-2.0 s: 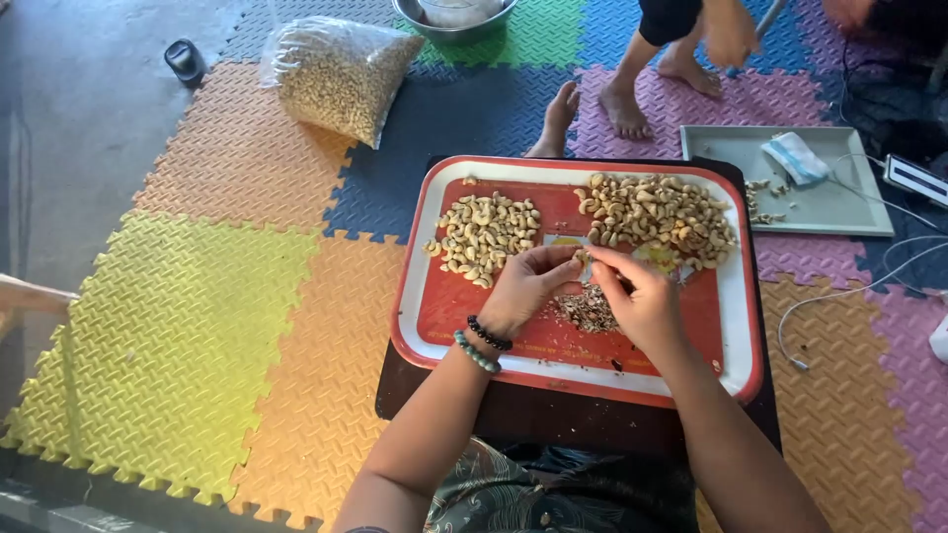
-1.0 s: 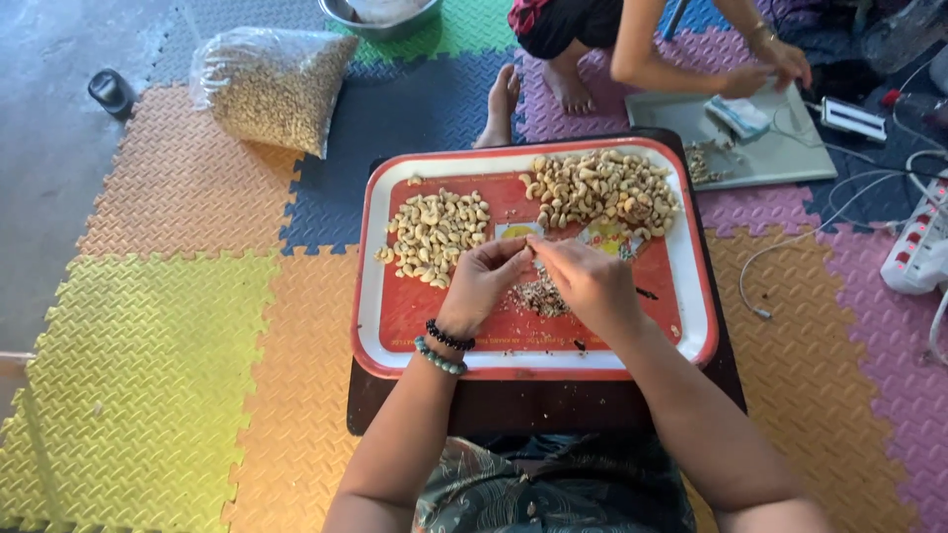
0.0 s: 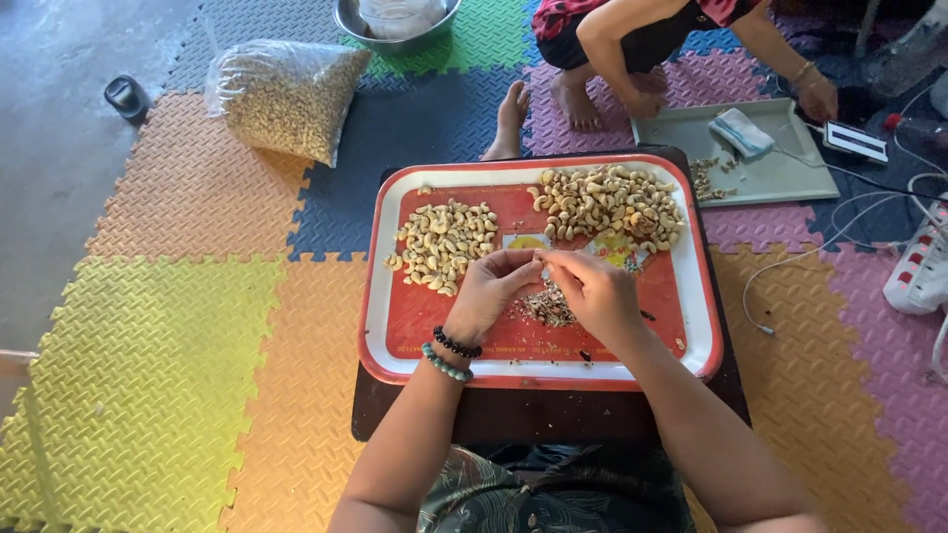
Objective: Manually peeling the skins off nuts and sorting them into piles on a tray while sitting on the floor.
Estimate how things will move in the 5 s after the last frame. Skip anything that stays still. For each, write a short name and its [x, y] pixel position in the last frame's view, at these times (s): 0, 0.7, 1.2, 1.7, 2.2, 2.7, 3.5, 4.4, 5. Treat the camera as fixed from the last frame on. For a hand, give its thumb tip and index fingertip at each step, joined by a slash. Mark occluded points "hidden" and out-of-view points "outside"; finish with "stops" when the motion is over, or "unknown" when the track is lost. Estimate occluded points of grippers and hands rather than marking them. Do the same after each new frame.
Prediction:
left hand: [537, 264]/[537, 253] [544, 268]/[534, 254] [535, 257]/[533, 241] [525, 251]/[527, 238] [530, 256]/[527, 236] [537, 258]/[533, 240] [536, 259]/[523, 229] [532, 257]/[525, 231] [537, 258]/[529, 247]

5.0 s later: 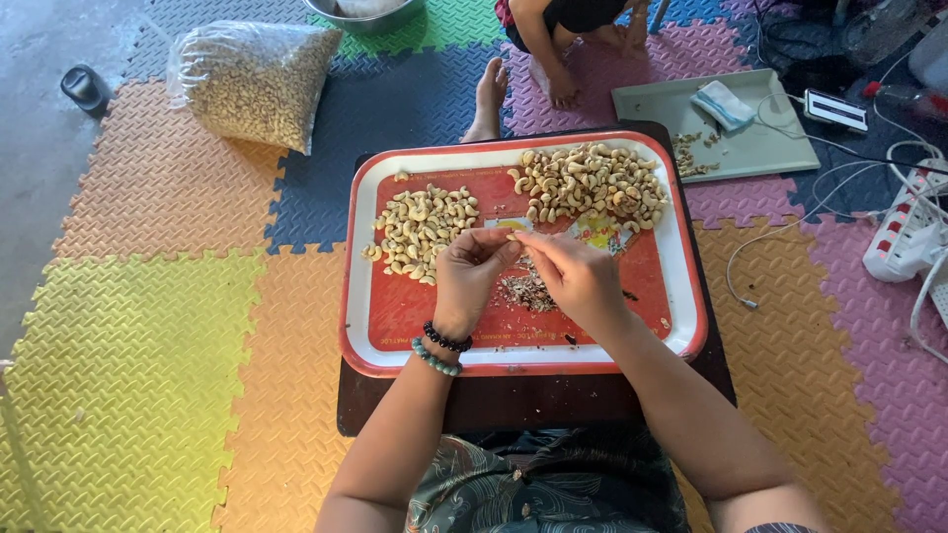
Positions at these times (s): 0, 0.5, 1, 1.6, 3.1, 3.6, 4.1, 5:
small black-handled peeling knife: [570, 266] [599, 219] [601, 236] [560, 252] [558, 259] [580, 262] [561, 259] [567, 254]
left hand: [516, 246]/[508, 235] [461, 218]/[432, 188] [544, 278]/[559, 260] [522, 253]/[529, 242] [512, 243]/[512, 227] stops
right hand: [532, 244]/[518, 233] [592, 215]/[593, 169] [571, 226]/[553, 182] [527, 259]/[526, 208] [530, 250]/[517, 229] [534, 242]/[517, 227] [533, 251]/[521, 225] [541, 239]/[527, 225]

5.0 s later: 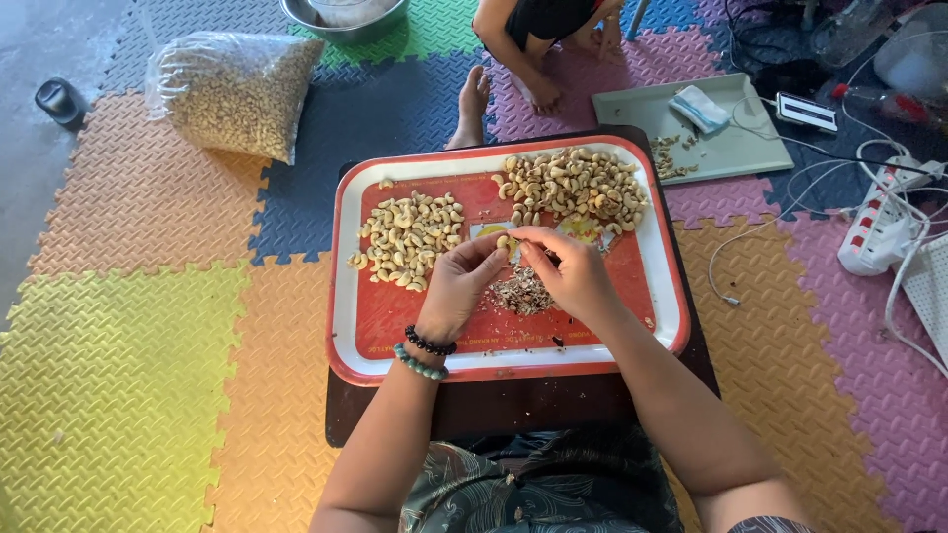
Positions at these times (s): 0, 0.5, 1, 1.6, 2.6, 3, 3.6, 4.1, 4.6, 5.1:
small black-handled peeling knife: [552, 258] [552, 257] [561, 225] [558, 240] [560, 263] [555, 263] [552, 262] stops
cashew nut: hidden hidden hidden [517, 229] [504, 239] stops
left hand: [505, 250]/[504, 234] [502, 246]/[492, 231] [473, 241]/[463, 211] [508, 259]/[511, 227] [497, 247]/[499, 234] [495, 245]/[498, 234] [494, 247]/[500, 237] [500, 247]/[504, 237] [497, 245]/[504, 232] [494, 246]/[495, 232]
right hand: [526, 244]/[512, 230] [523, 244]/[513, 226] [557, 226]/[553, 175] [526, 245]/[527, 199] [522, 247]/[507, 234] [519, 251]/[508, 237] [522, 246]/[509, 234] [521, 248]/[510, 235] stops

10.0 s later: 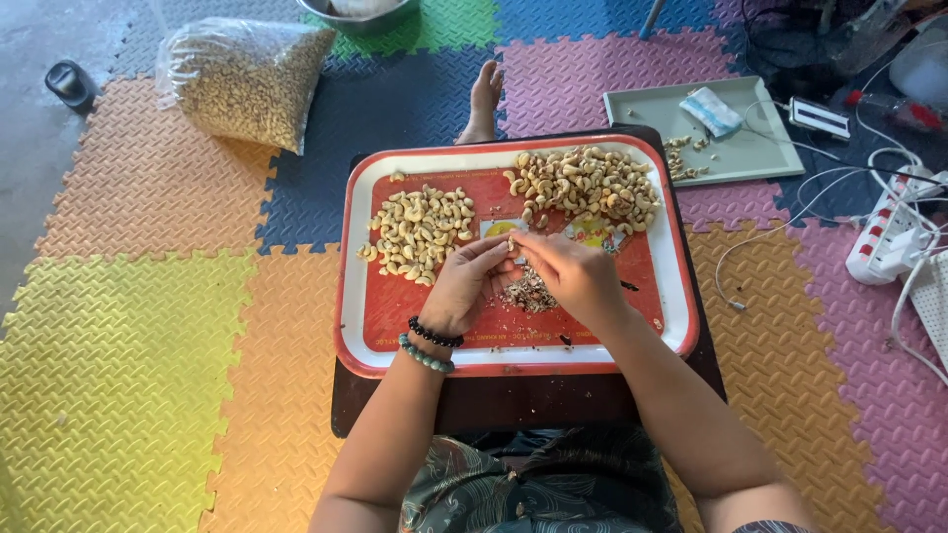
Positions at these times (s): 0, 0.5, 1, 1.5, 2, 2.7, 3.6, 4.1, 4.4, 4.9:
small black-handled peeling knife: [570, 262] [566, 250] [559, 254] [555, 255] [586, 234] [583, 238] [561, 252] stops
left hand: [506, 242]/[513, 231] [512, 247]/[510, 230] [507, 244]/[504, 229] [512, 243]/[507, 228] [523, 252]/[509, 235] [496, 242]/[506, 225] [500, 235]/[506, 222] [510, 239]/[510, 225] stops
right hand: [530, 247]/[515, 233] [536, 241]/[524, 223] [529, 244]/[518, 224] [525, 246]/[516, 222] [562, 214]/[555, 181] [551, 232]/[539, 190] [531, 239]/[519, 218] [523, 243]/[514, 221] stops

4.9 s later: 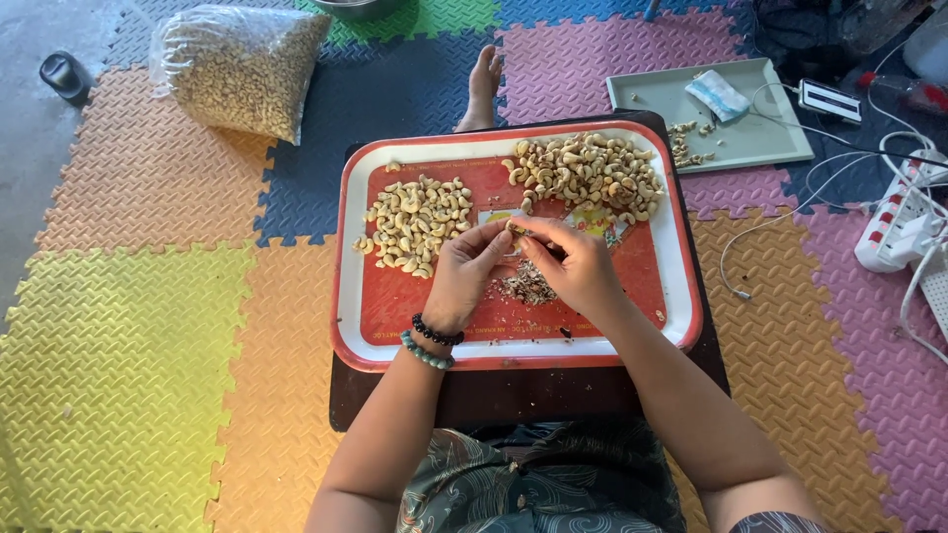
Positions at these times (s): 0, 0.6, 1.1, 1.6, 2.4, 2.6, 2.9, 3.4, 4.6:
small black-handled peeling knife: [557, 250] [557, 251] [560, 248] [572, 254] [562, 257] [570, 255] [558, 254] [579, 236] [556, 237]
right hand: [524, 237]/[515, 216] [526, 241]/[516, 220] [530, 232]/[521, 217] [529, 231]/[514, 222] [529, 239]/[516, 220] [533, 234]/[516, 221] [525, 239]/[512, 216] [550, 216]/[538, 196] [521, 249]/[532, 187]

